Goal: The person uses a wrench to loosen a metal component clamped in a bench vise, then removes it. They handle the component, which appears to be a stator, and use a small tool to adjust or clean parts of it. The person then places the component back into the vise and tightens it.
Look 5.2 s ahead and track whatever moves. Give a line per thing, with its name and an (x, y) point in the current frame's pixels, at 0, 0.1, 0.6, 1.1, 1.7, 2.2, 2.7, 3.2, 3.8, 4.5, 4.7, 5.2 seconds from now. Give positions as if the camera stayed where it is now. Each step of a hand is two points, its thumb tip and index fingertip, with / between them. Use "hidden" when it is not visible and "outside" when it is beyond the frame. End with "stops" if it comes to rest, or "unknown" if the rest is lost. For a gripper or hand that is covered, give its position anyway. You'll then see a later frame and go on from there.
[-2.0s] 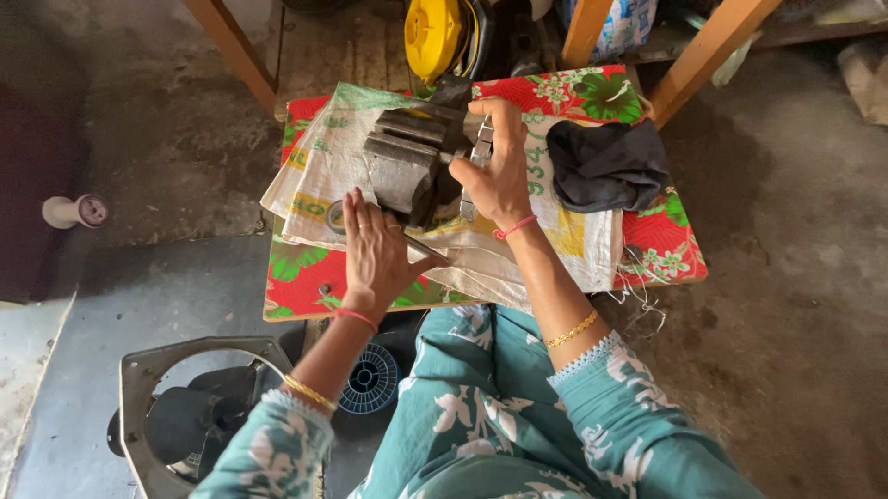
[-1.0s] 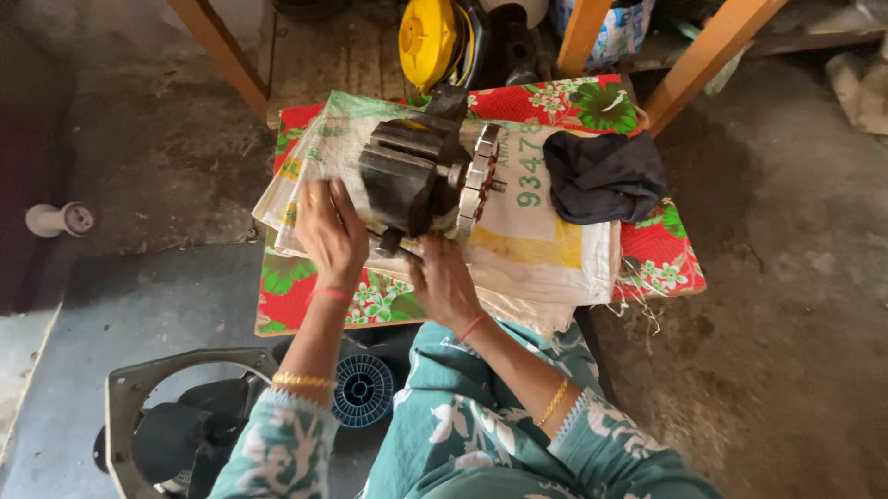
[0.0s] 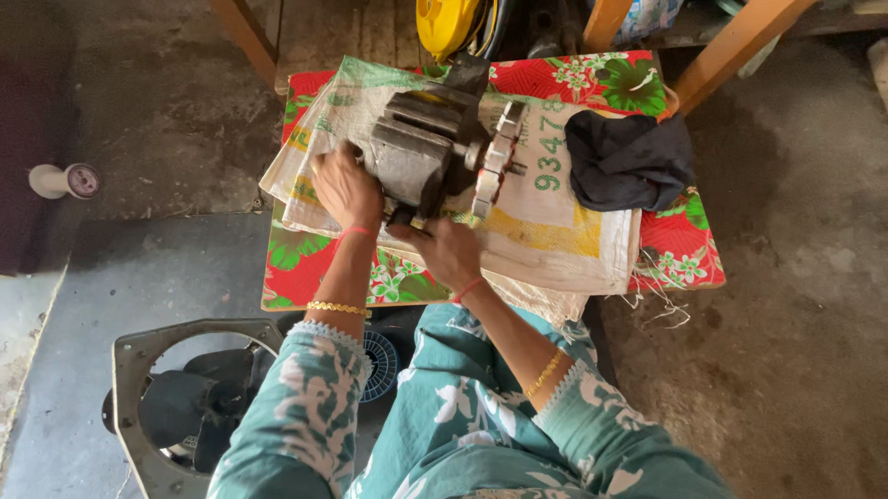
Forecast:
round metal stator with copper windings and shaft: (497, 159) (497, 159) (497, 159) (496, 167) (501, 172) (507, 161) (511, 171) (504, 170) stops
steel vise handle bar: (394, 215) (390, 224) (391, 221) (405, 228) (417, 231) (417, 231) (417, 231) (416, 228) (412, 227) (402, 225) stops
left hand: (366, 163)/(360, 165) (358, 159)/(349, 160) (360, 166)/(356, 165) (355, 161)/(352, 160) (427, 99)/(420, 96) (429, 100)/(428, 96) (416, 98)/(412, 86) (440, 238)/(388, 198) (422, 243)/(426, 215) (433, 239)/(420, 210) (431, 238)/(416, 207) (359, 228)/(370, 204)
right hand: (393, 233)/(414, 239) (397, 232)/(439, 254) (395, 228)/(429, 242) (484, 167)/(530, 100) (495, 175)/(518, 114) (485, 180)/(523, 100) (505, 178)/(527, 112) (499, 173)/(523, 115) (496, 173)/(518, 115) (494, 174)/(516, 116) (495, 175)/(517, 117) (500, 177)/(519, 117)

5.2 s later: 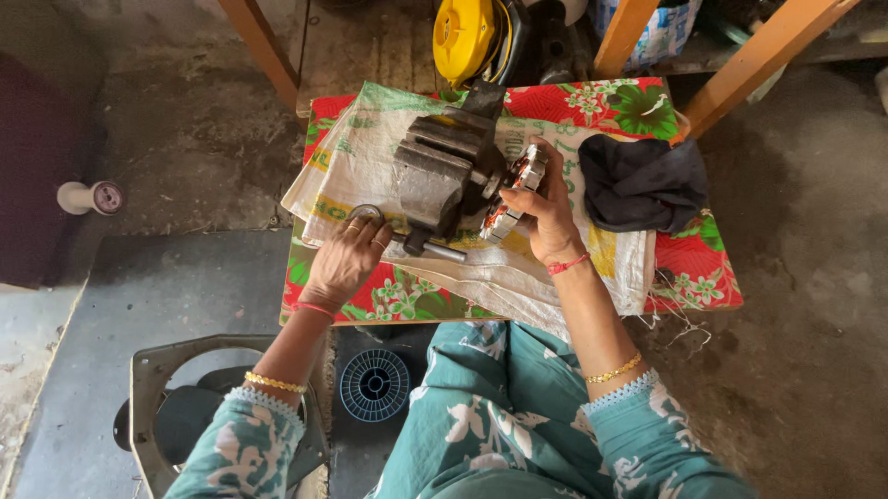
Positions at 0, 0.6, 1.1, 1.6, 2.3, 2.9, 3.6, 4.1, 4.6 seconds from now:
steel vise handle bar: (412, 243) (389, 236) (387, 239) (394, 240) (385, 236) (386, 233) (466, 258) (457, 255) (457, 255)
black tape roll: (366, 219) (366, 219) (366, 219) (362, 209) (329, 197) stops
left hand: (372, 246)/(384, 223) (438, 267)/(401, 225) (430, 259)/(402, 227) (394, 251)/(385, 219) (362, 235)/(351, 217) (373, 239)/(358, 222) (462, 262)/(430, 220) (496, 271)/(502, 260) (533, 273)/(536, 265)

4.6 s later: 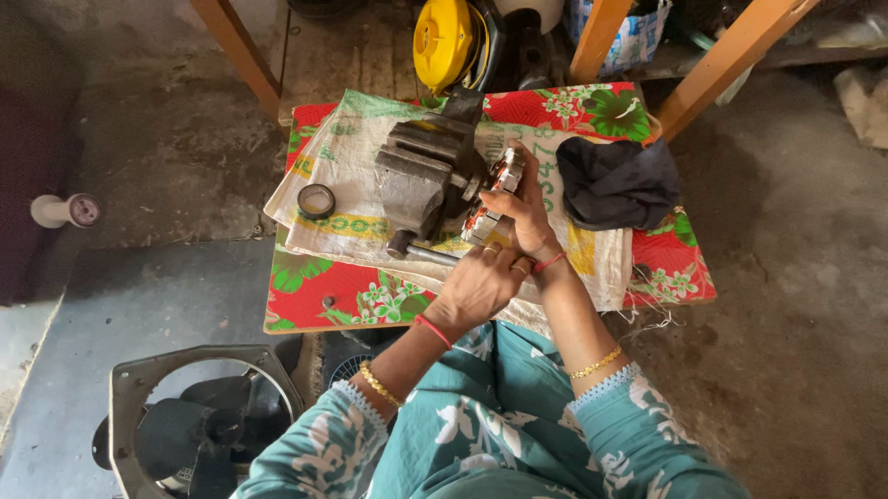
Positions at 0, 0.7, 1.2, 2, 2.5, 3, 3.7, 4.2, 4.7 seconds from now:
round metal stator with copper windings and shaft: (494, 194) (500, 197) (516, 203) (510, 214) (517, 221) (515, 214) stops
steel vise handle bar: (443, 259) (412, 243) (386, 230) stops
left hand: (518, 274)/(520, 266) (473, 241)/(484, 210) (362, 171)/(369, 154) (480, 231)/(479, 215) (482, 234)/(480, 207) (478, 223)/(476, 196) (477, 219)/(476, 193) (473, 218)/(476, 193) (456, 210)/(476, 205)
right hand: (491, 197)/(508, 140) (496, 198)/(505, 150) (515, 200)/(527, 150) (555, 181)/(523, 161) (569, 179)/(570, 161) (587, 169)/(551, 159) (542, 170)/(532, 192) (575, 184)/(534, 176) (560, 197)/(549, 175)

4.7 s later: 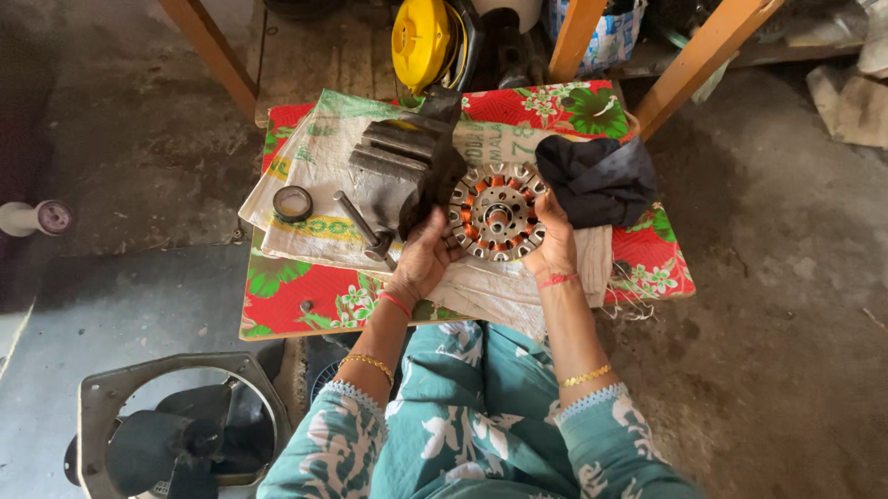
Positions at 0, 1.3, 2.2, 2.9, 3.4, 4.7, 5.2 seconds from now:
round metal stator with copper windings and shaft: (498, 212) (508, 199) (489, 212) (496, 212) (484, 215) (480, 223) (496, 238)
left hand: (439, 210)/(459, 205) (460, 232)/(469, 201) (449, 213)/(472, 207) (437, 201)/(475, 207) (423, 199)/(457, 188) (415, 215)/(442, 209) (427, 216)/(463, 203)
right hand: (542, 196)/(531, 174) (559, 170)/(536, 160) (485, 229)/(497, 177) (529, 199)/(508, 213) (537, 198)/(532, 195) (534, 181)/(522, 181) (548, 192)/(538, 200)

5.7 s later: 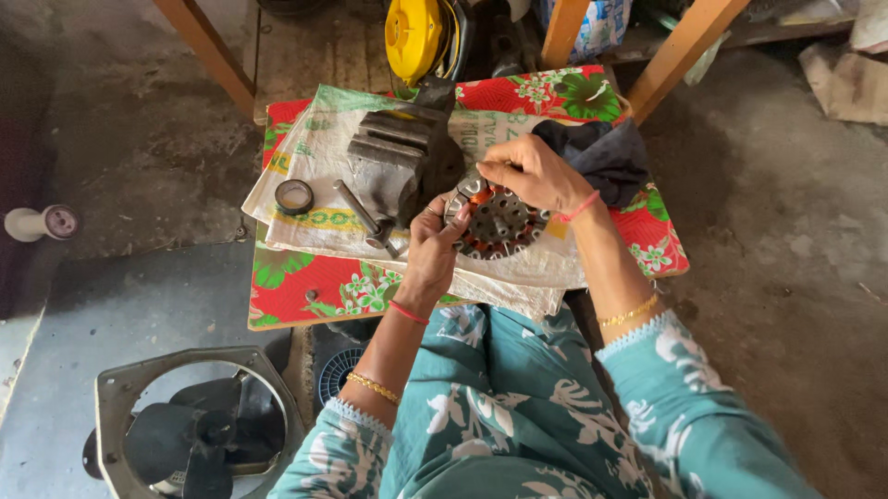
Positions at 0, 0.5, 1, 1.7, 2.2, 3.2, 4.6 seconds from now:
round metal stator with copper windings and shaft: (497, 215) (481, 215) (482, 214) (516, 208) (516, 209) (510, 204) (527, 221)
left hand: (469, 208)/(472, 192) (467, 217)/(460, 211) (485, 201)/(475, 194) (525, 226)/(500, 211) (519, 270)/(502, 220) (475, 248)/(480, 240) (434, 209)/(454, 222)
right hand: (481, 171)/(497, 179) (535, 150)/(513, 170) (525, 168)/(518, 197) (540, 177)/(519, 173) (504, 180)/(515, 164) (503, 171)/(501, 154) (540, 216)/(532, 180)

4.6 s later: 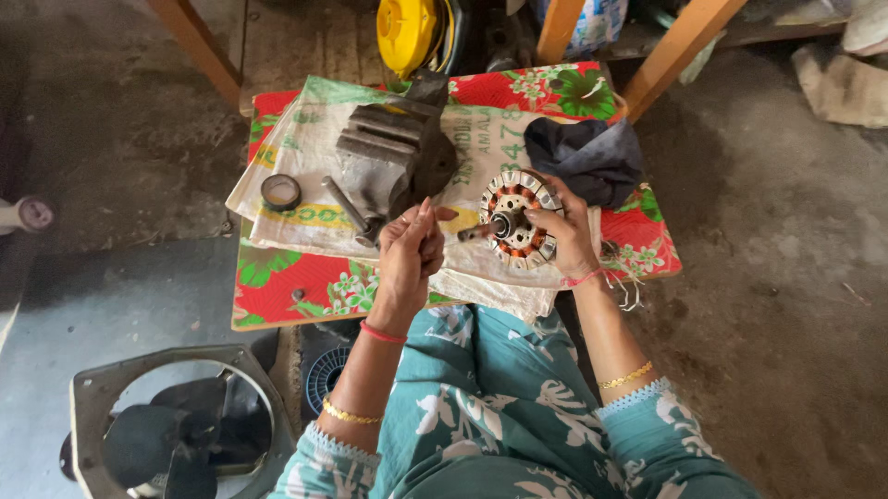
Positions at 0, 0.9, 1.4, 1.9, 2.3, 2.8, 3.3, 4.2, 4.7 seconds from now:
round metal stator with copper windings and shaft: (520, 219) (523, 212) (511, 202) (462, 214) (465, 223) (466, 223) (466, 223) (467, 225) (457, 223)
left hand: (426, 206)/(446, 219) (462, 245)/(473, 250) (436, 265)/(447, 264) (382, 257)/(395, 265) (410, 246)/(409, 238) (397, 255)/(391, 261) (389, 246)/(389, 256) (408, 263)/(403, 257) (436, 221)/(443, 233)
right hand: (533, 214)/(525, 177) (536, 218)/(528, 183) (500, 214)/(513, 176) (424, 238)/(484, 193) (449, 259)/(496, 209) (426, 286)/(424, 261) (437, 279)/(435, 262) (427, 272)/(459, 232) (440, 258)/(470, 187)

